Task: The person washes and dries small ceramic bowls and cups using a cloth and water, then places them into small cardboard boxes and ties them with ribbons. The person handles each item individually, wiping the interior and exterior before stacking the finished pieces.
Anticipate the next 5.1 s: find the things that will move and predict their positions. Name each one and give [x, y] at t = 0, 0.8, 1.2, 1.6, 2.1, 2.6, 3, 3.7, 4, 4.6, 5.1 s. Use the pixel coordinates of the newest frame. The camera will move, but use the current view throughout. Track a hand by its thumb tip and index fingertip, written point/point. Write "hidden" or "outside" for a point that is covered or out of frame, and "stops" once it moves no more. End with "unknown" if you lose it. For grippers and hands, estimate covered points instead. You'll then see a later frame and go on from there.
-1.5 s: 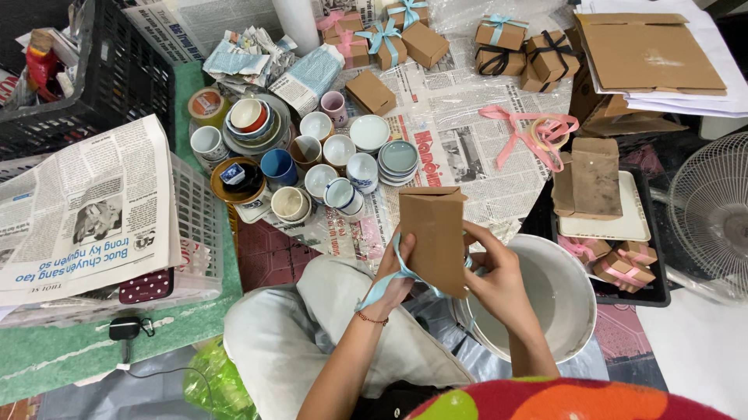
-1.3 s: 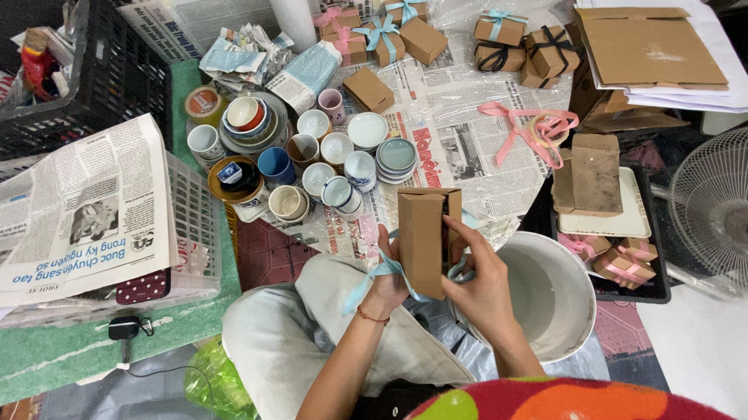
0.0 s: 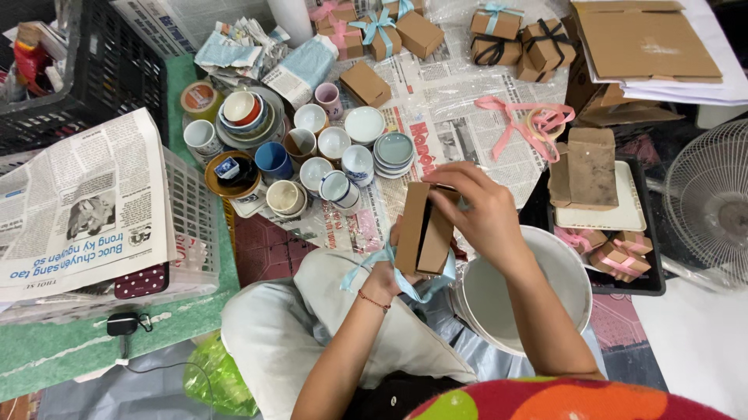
brown cardboard box with loose blue ribbon: [425, 230] [416, 227] [411, 224] [410, 214] [410, 211] [405, 219] [417, 216] [428, 212] [425, 211] [416, 226] [418, 231]
light blue ribbon: [395, 270] [389, 262] [384, 260] [389, 253] [390, 252] [390, 259] [402, 255] [422, 236] [421, 239] [428, 235] [417, 238]
left hand: [398, 218]/[437, 218] [393, 221]/[422, 223] [391, 219]/[417, 222] [391, 211]/[425, 218] [388, 214]/[420, 221] [389, 224]/[397, 210] [414, 219]/[411, 204] [424, 214]/[412, 211] [419, 215]/[416, 218] [411, 226]/[407, 225] [399, 237]/[397, 227]
right hand: [429, 193]/[430, 175] [428, 187]/[427, 179] [435, 191]/[428, 179] [431, 256]/[437, 239] [428, 255]/[431, 239] [441, 234]/[433, 221] [465, 230]/[460, 240] [478, 225]/[488, 235] [427, 260]/[459, 233] [456, 230]/[460, 214] [437, 237]/[439, 218]

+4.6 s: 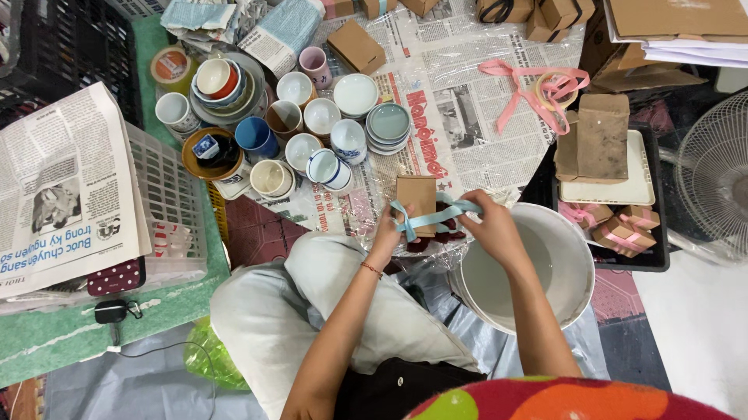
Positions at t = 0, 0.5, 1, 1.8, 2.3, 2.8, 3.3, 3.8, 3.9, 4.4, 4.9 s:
brown cardboard box with loose blue ribbon: [416, 207] [415, 213] [412, 209] [412, 204] [408, 220] [409, 225] [416, 234] [425, 246] [424, 246] [422, 234] [413, 223]
light blue ribbon: [428, 218] [408, 218] [405, 222] [381, 208] [377, 219] [392, 217] [412, 201] [425, 200] [423, 200] [423, 200] [416, 195]
left hand: [411, 207]/[406, 206] [398, 218]/[396, 208] [403, 219]/[392, 200] [410, 216]/[383, 197] [415, 227]/[390, 188] [406, 229]/[385, 198] [410, 240]/[398, 201] [413, 239]/[407, 210] [413, 238]/[408, 211] [412, 229]/[396, 201] [401, 217]/[388, 199]
right hand: [458, 215]/[463, 197] [438, 220]/[440, 200] [428, 218]/[437, 203] [426, 218]/[435, 204] [415, 219]/[425, 209] [425, 193]/[427, 195] [468, 153]/[461, 157] [472, 139]/[471, 145] [476, 139]/[476, 146] [473, 175]/[471, 177] [477, 197]/[477, 198]

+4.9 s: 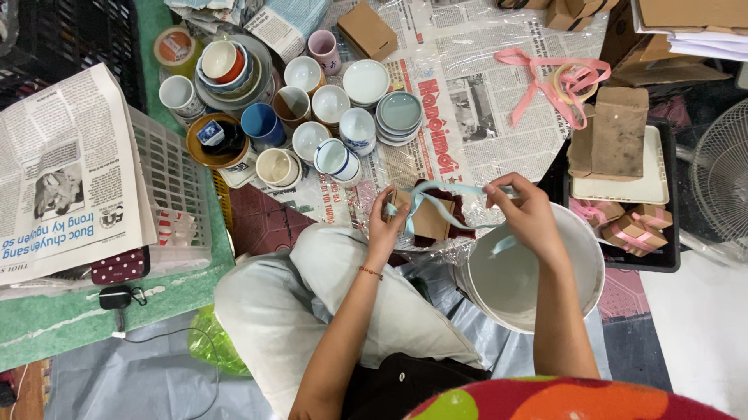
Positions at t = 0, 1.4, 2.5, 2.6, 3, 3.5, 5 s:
brown cardboard box with loose blue ribbon: [422, 215] [410, 26] stops
light blue ribbon: [435, 189] [412, 5] [407, 9] stops
left hand: [408, 207]/[394, 188] [380, 44]/[378, 21] [372, 64]/[386, 37] [380, 62]/[385, 37] [375, 62]/[381, 39] [371, 30]/[371, 33] outside
right hand: [488, 188]/[488, 190] [432, 26]/[438, 40] outside outside outside [346, 0]/outside outside

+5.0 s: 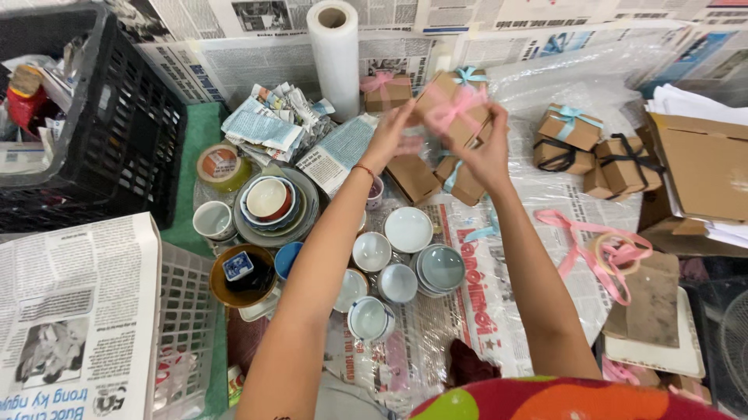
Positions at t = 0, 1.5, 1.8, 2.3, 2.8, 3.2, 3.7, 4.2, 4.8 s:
brown cardboard box with pink ribbon: [452, 111] outside outside outside outside outside outside outside outside
pink ribbon: [453, 110] outside outside outside outside outside outside outside outside
left hand: [407, 109]/[412, 112] outside outside outside outside outside outside outside outside
right hand: [446, 143]/[486, 107] outside outside outside outside outside outside outside outside

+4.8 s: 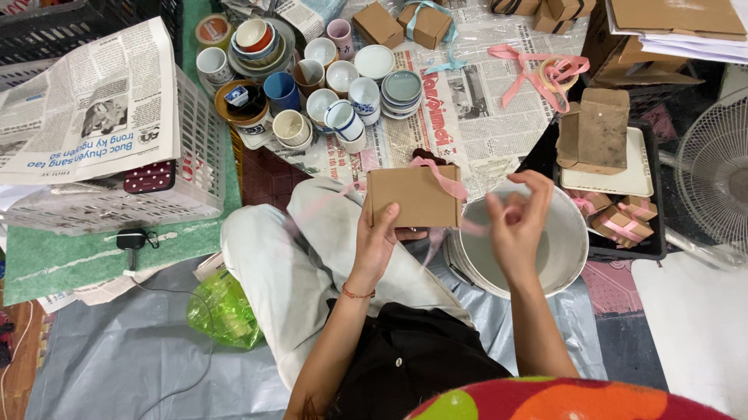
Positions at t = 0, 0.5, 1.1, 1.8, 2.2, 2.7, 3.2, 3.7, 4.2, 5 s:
brown cardboard box with pink ribbon: [414, 197] [423, 203] [419, 204] [430, 191] [419, 198] [407, 204] [416, 198] [425, 200] [433, 203] [428, 192]
pink ribbon: [444, 184] [398, 226] [374, 224] [391, 231] [406, 235] [367, 236] [351, 247] [350, 254] [360, 269] [364, 237]
left hand: [392, 205]/[395, 180] [418, 223]/[396, 182] [410, 217]/[392, 188] [413, 214]/[410, 190] [396, 210]/[408, 195] [416, 233]/[383, 191] [391, 227]/[379, 185] [401, 237]/[387, 187] [418, 247]/[403, 192] [419, 245]/[406, 184]
right hand: [488, 194]/[513, 178] [436, 221]/[445, 184] [424, 231]/[444, 197] [469, 179]/[451, 176] [454, 194]/[435, 193] [418, 225]/[415, 192] [438, 219]/[405, 208] [449, 222]/[413, 209] [452, 230]/[414, 213] [428, 210]/[446, 171]

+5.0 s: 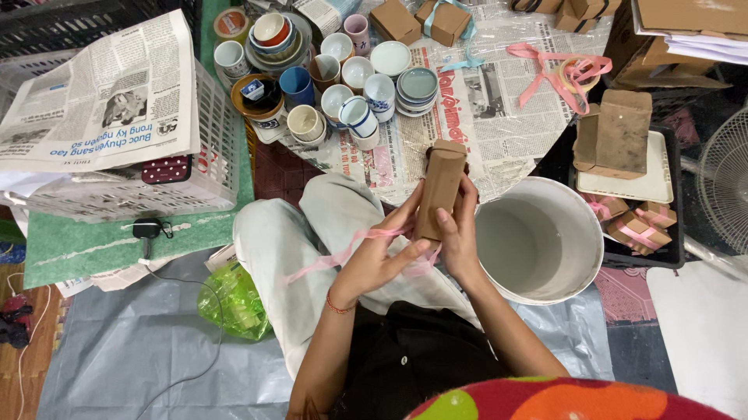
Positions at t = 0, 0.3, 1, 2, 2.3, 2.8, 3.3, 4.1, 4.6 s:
brown cardboard box with pink ribbon: [441, 191] [440, 191] [423, 203] [419, 206] [420, 201] [430, 198] [440, 195] [466, 164] [498, 134]
pink ribbon: [374, 236] [371, 232] [365, 226] [359, 224] [365, 224] [375, 236] [379, 230] [404, 211] [399, 170]
left hand: [429, 245]/[418, 183] [424, 255]/[412, 187] [416, 280]/[409, 159] [398, 178]/[405, 167] [410, 182]/[406, 155] [428, 259]/[406, 162] [428, 253]/[412, 162] [410, 203]/[411, 178] [374, 217]/[341, 177]
right hand: [440, 210]/[459, 170] [434, 211]/[465, 169] [422, 223]/[442, 181] [413, 225]/[447, 177] [423, 212]/[441, 179] [440, 216]/[443, 176] [449, 219]/[453, 176] [482, 185]/[470, 175] [503, 161]/[497, 152]

